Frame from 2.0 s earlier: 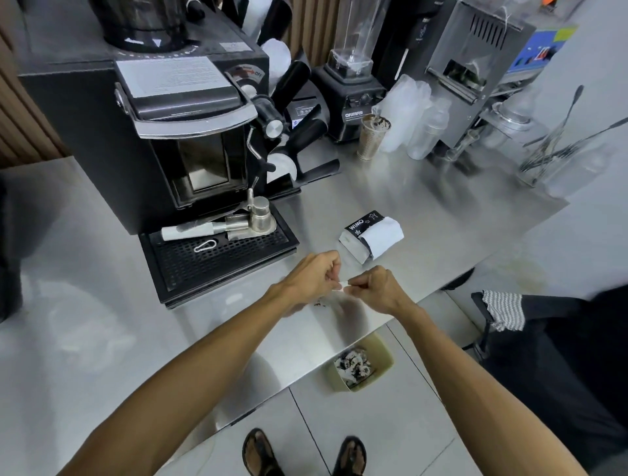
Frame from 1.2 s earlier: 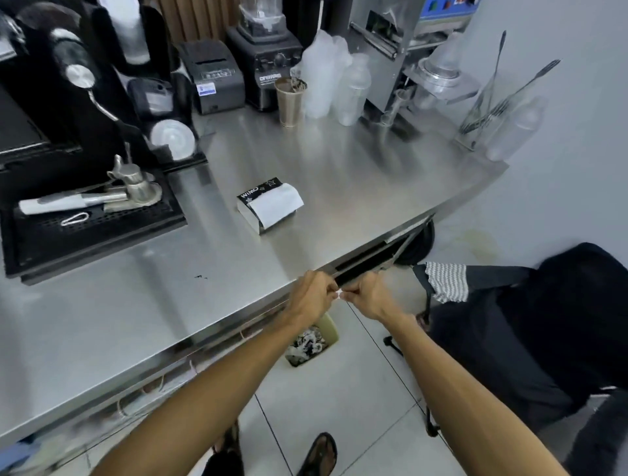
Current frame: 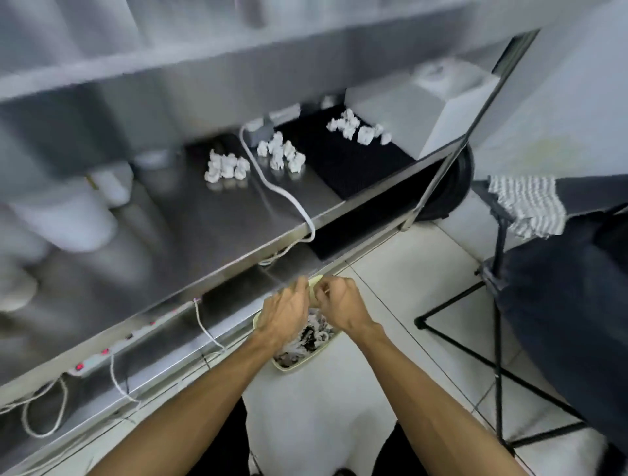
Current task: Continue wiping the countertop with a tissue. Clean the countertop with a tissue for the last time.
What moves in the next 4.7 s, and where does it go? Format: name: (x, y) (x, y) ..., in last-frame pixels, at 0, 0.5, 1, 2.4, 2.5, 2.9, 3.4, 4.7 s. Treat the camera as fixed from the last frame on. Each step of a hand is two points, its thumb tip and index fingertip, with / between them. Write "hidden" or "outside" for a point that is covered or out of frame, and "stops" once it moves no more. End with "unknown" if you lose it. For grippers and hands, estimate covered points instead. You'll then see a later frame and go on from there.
black tissue pack: outside outside outside (228, 41) stops
left hand: (305, 289)/(303, 293) outside outside outside outside outside outside outside
right hand: (321, 290)/(319, 299) outside outside outside outside outside outside outside

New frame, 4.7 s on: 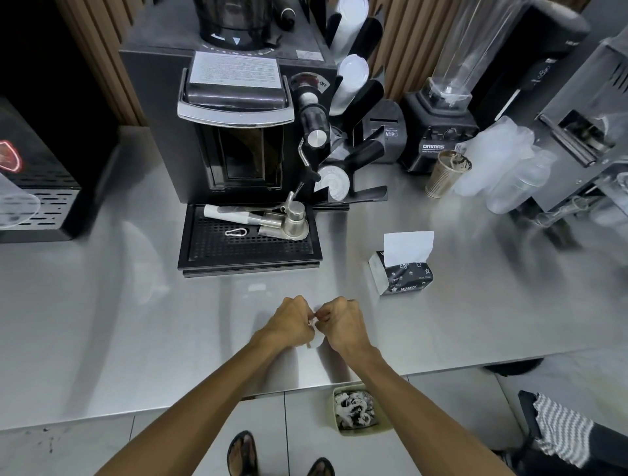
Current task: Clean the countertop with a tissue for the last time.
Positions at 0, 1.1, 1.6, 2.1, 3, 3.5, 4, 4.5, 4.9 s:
white tissue: (315, 331) (313, 321) (314, 318) (310, 322) (314, 299) (351, 305) (440, 400) (401, 417) (360, 410)
left hand: (304, 329)/(308, 331) (307, 316)/(316, 308) (307, 331)/(310, 323) (292, 319)/(304, 320) (311, 293)/(311, 289) (344, 300)/(347, 300) (424, 392)/(424, 402) (389, 413)/(396, 421) (354, 409)/(359, 408)
right hand: (320, 324)/(312, 319) (315, 322)/(318, 320) (314, 326)/(315, 321) (315, 318)/(313, 320) (318, 301)/(315, 292) (353, 311)/(352, 304) (444, 404)/(443, 396) (411, 428)/(406, 428) (364, 410)/(365, 410)

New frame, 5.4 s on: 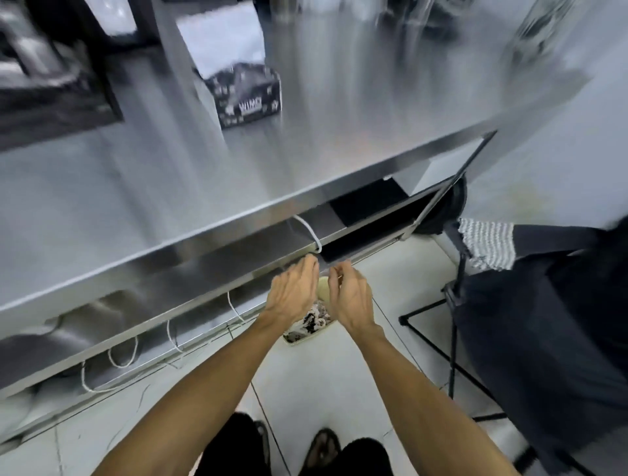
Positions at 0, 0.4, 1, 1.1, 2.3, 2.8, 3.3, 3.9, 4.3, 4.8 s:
black tissue pack: (241, 96) (241, 96) (231, 91) (238, 94) (223, 76) stops
white tissue: (223, 37) (223, 37) (211, 50) (217, 57) outside (96, 114) (99, 137) (103, 130) (115, 147) (118, 173)
left hand: (313, 263)/(310, 269) (330, 148)/(327, 152) (241, 82)/(172, 34) (241, 93)/(182, 43) outside (61, 125)/(59, 116) (67, 177)/(77, 148) (52, 153)/(73, 146) (64, 155)/(77, 152) (91, 180)/(101, 183)
right hand: (333, 270)/(334, 275) (354, 145)/(350, 152) (224, 22)/outside (221, 25)/(217, 16) outside (112, 104)/(110, 99) (111, 134)/(108, 143) (125, 132)/(101, 126) (121, 150)/(120, 156) (113, 166)/(101, 153)

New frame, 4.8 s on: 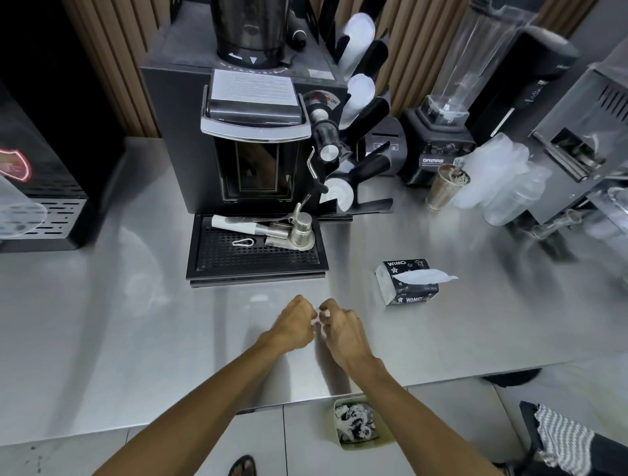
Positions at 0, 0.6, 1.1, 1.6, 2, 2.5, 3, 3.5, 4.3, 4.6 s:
white tissue: (319, 318) (316, 318) (317, 319) (315, 317) (315, 317) (325, 333) (336, 343) (336, 342) (370, 363) (403, 381)
left hand: (308, 323)/(310, 323) (314, 326)/(316, 312) (318, 317)/(317, 316) (305, 326)/(310, 322) (307, 312)/(315, 312) (308, 351)/(317, 346) (321, 350)/(326, 345) (330, 341)/(328, 341) (358, 372)/(363, 364) (401, 379)/(399, 378)
right hand: (327, 323)/(321, 310) (320, 321)/(320, 323) (313, 331)/(315, 321) (317, 318)/(317, 324) (326, 329)/(319, 328) (337, 343)/(328, 342) (338, 344)/(335, 347) (338, 347)/(339, 349) (379, 364)/(377, 364) (408, 389)/(410, 386)

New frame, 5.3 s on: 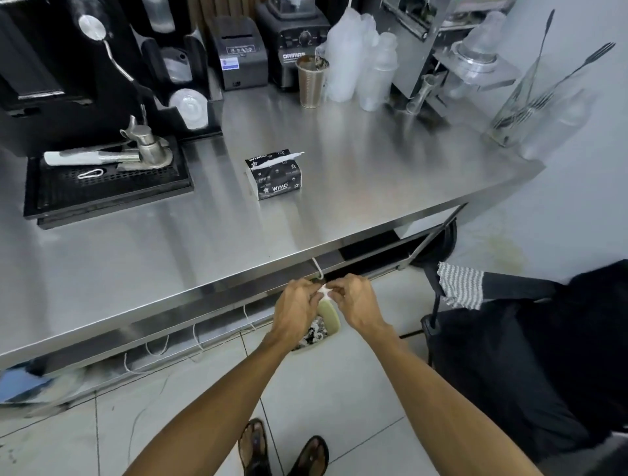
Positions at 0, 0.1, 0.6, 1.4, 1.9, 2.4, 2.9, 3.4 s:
white tissue: (325, 291) (320, 287) (266, 248) (265, 255) (266, 259) (281, 266) (313, 290) (310, 324)
left hand: (321, 292)/(322, 285) (317, 290)/(317, 282) (269, 257)/(264, 237) (260, 257)/(260, 236) (257, 260)/(261, 243) (272, 275)/(274, 265) (306, 292)/(309, 294) (302, 321)/(304, 327)
right hand: (331, 293)/(327, 286) (325, 290)/(323, 283) (275, 247)/(272, 238) (266, 265)/(271, 248) (273, 276)/(274, 271) (284, 274)/(289, 264) (323, 295)/(313, 284) (317, 321)/(312, 321)

